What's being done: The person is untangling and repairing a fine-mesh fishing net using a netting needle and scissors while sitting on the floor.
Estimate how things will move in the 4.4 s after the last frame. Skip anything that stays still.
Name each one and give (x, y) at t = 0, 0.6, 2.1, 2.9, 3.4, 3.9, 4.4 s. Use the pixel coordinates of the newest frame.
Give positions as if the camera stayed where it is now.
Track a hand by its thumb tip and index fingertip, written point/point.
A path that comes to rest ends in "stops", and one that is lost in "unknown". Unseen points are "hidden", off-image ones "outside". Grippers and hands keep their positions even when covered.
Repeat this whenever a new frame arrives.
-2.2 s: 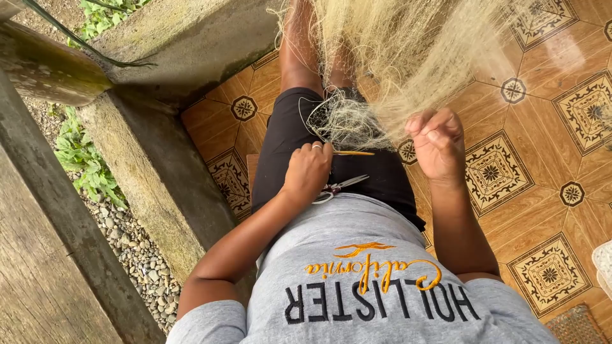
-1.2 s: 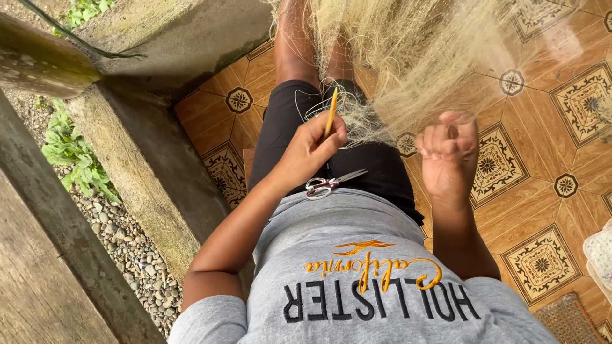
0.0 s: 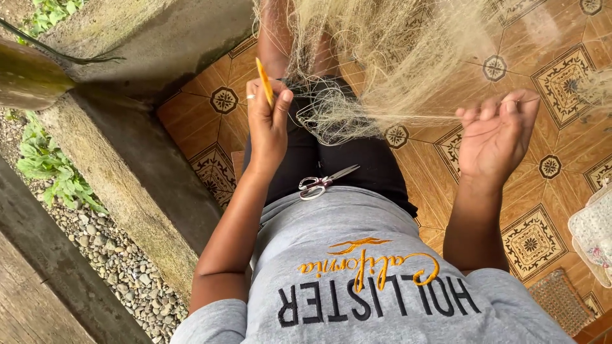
yellow netting needle: (266, 84) (275, 92) (353, 158) (416, 205) (324, 88) (261, 109) (208, 131)
pale fine-mesh fishing net: (382, 57) (383, 61) (382, 61) (388, 64) (387, 65) (380, 76) (372, 85)
left hand: (290, 91)/(289, 91) (300, 91)/(295, 90) (346, 168)/(357, 148) (401, 177)/(409, 168) (335, 96)/(344, 78) (289, 115)/(291, 113) (240, 122)/(242, 120)
right hand: (509, 101)/(513, 100) (519, 106)/(507, 90) (500, 134)/(489, 105) (416, 162)/(412, 165) (497, 192)/(494, 195) (537, 145)/(527, 154) (515, 120)/(506, 122)

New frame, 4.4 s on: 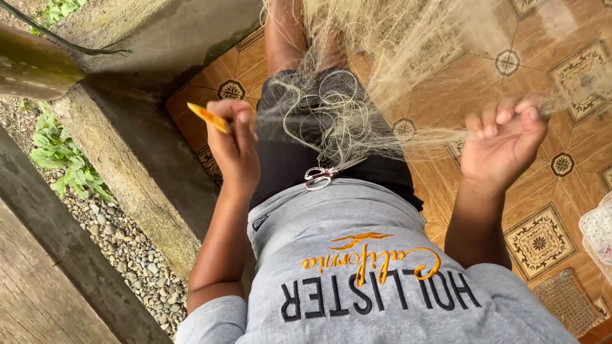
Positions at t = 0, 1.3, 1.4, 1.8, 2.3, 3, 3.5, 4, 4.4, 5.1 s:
yellow netting needle: (210, 118) (279, 108) (272, 104) (266, 96) (249, 87) (259, 94) (269, 96) (369, 172) (384, 173) (321, 83)
pale fine-mesh fishing net: (382, 72) (393, 43) (390, 44) (389, 47) (391, 53) (391, 57) (394, 57) (375, 46) (382, 49) (383, 61)
left hand: (244, 110)/(245, 107) (291, 123)/(293, 100) (285, 118)/(287, 97) (279, 110)/(283, 91) (262, 97)/(264, 82) (271, 102)/(273, 90) (281, 106)/(282, 91) (361, 166)/(371, 145) (376, 166)/(389, 140) (337, 95)/(340, 74)
right hand: (533, 111)/(523, 113) (498, 100)/(495, 99) (489, 102)/(487, 100) (475, 102)/(491, 90) (497, 115)/(522, 81) (492, 109)/(488, 108) (495, 108)/(486, 113) (452, 172)/(466, 134) (480, 149)/(439, 159) (489, 162)/(488, 153)

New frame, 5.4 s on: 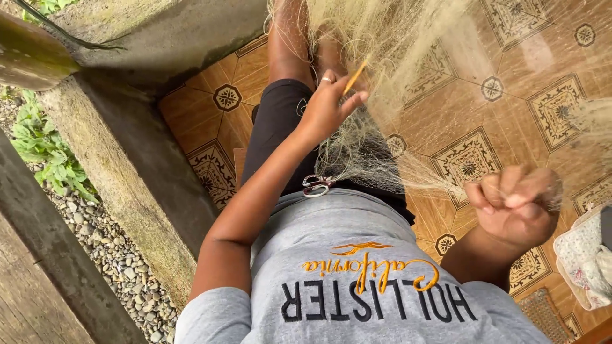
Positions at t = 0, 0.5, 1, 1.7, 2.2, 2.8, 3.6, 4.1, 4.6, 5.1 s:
yellow netting needle: (353, 79) (282, 97) (282, 84) (375, 215) (371, 156) (366, 93) (318, 190) (335, 114) (299, 45) (305, 45)
left hand: (368, 94)/(359, 87) (304, 103)/(305, 105) (303, 91)/(305, 94) (362, 192)/(395, 184) (387, 188)/(419, 184) (369, 104)/(368, 92) (325, 168)/(332, 163) (349, 129)/(352, 109) (325, 51)/(329, 51) (330, 52)/(331, 57)
right hand: (521, 206)/(516, 203) (558, 156)/(551, 160) (526, 139)/(520, 141) (461, 162)/(462, 159) (467, 169)/(457, 178) (483, 205)/(464, 209) (487, 163)/(493, 155) (497, 135)/(495, 141) (494, 123)/(495, 115) (493, 105)/(500, 91)

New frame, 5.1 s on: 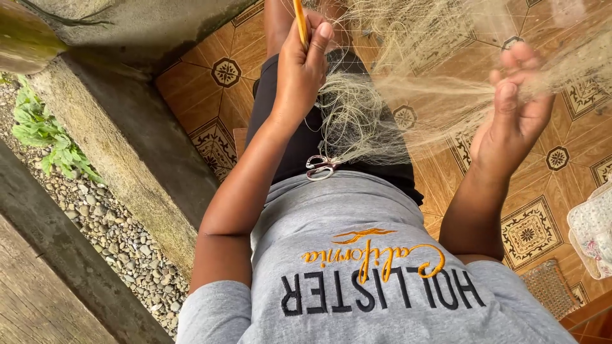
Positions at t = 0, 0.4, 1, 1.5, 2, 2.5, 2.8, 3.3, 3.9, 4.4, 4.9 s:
yellow netting needle: (300, 21) (294, 20) (300, 25) (317, 37) (308, 47) (304, 55) (316, 32) (345, 26) (363, 31) (333, 25) (318, 82)
pale fine-mesh fishing net: (402, 62) (398, 61) (400, 60) (394, 53) (395, 59) (380, 46) (387, 43) (391, 49) (400, 40) (412, 32) (405, 32)
left hand: (328, 28)/(329, 33) (319, 25)/(323, 32) (324, 36)/(324, 43) (340, 55)/(350, 64) (339, 67)/(334, 71) (332, 77)/(331, 78) (336, 54)/(333, 49) (366, 42)/(363, 37) (369, 58)/(365, 50) (351, 40)/(360, 34) (342, 85)/(340, 79)
right hand: (508, 83)/(518, 67) (470, 116)/(544, 80) (432, 85)/(404, 72) (423, 82)/(414, 51) (519, 92)/(557, 65) (351, 109)/(348, 89) (365, 82)/(363, 61) (405, 70)/(396, 70) (388, 69)/(384, 72) (391, 99)/(389, 97) (402, 103)/(394, 104)

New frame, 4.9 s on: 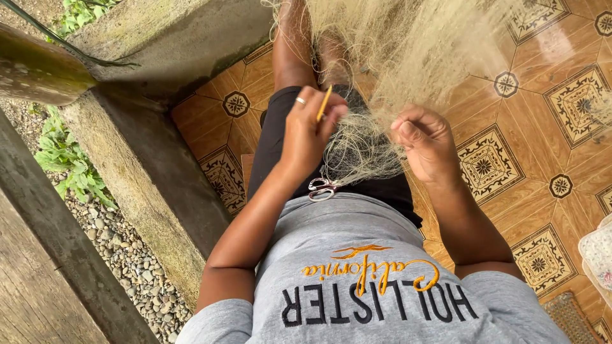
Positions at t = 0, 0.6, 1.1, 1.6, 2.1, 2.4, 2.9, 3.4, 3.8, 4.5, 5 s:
yellow netting needle: (323, 105) (363, 155) (343, 155) (319, 138) (340, 178) (318, 200) (355, 186) (367, 184) stops
metal scissors: (331, 186) (331, 186) (331, 186) (331, 186) (332, 188) (319, 201) (356, 173) (366, 167) stops
pale fine-mesh fishing net: (402, 62) (405, 73) (400, 74) (394, 82) (397, 80) (399, 78) (397, 73) (397, 67) stops
left hand: (346, 107)/(344, 103) (370, 132)/(373, 131) (355, 133)/(359, 134) (349, 148)/(344, 139) (322, 193)/(327, 178) (301, 214)/(317, 190) (354, 193)/(354, 162) (357, 186)/(360, 159) (360, 182)/(360, 158) stops
right hand: (401, 124)/(394, 126) (379, 135)/(377, 135) (362, 139)/(360, 138) (374, 130)/(373, 133) (394, 119)/(395, 121) (399, 118)/(402, 120) (399, 130)/(401, 130) (385, 140)/(388, 141) (386, 146)/(387, 146) (388, 150)/(391, 150) (387, 151)/(391, 152)

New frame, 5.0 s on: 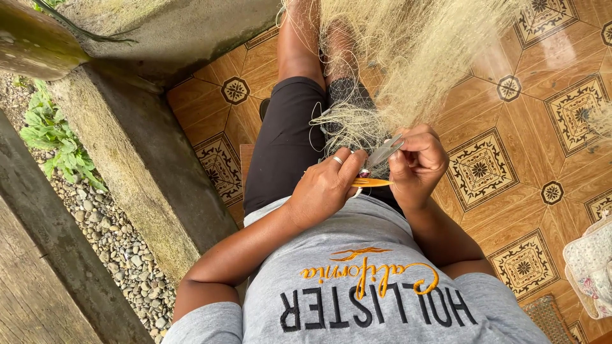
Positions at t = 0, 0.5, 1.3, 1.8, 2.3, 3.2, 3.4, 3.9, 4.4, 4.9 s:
yellow netting needle: (370, 183) (369, 183) (334, 181) (326, 131) (362, 110) (298, 107) (294, 111) (318, 97) (341, 121) (337, 90)
metal scissors: (371, 162) (371, 163) (331, 185) (338, 182) stops
pale fine-mesh fishing net: (406, 62) (405, 62) (412, 61) (412, 55) (413, 55) (394, 56) (394, 52) (406, 62) (420, 68) (421, 66)
left hand: (361, 179)/(363, 159) (360, 178)/(362, 160) (316, 188)/(328, 174) (340, 138)/(348, 134) (378, 114)/(374, 117) (317, 110)/(320, 109) (312, 113)/(315, 113) (345, 108)/(346, 99) (358, 134)/(364, 119) (357, 100)/(356, 99)
right hand: (391, 150)/(395, 151) (390, 150)/(396, 151) (434, 123)/(436, 121) (396, 140)/(395, 138) (397, 142)/(394, 138) (413, 142)/(405, 132) (355, 94)/(348, 84) (383, 106)/(386, 90) (444, 96)/(439, 96) (419, 103)/(416, 93)

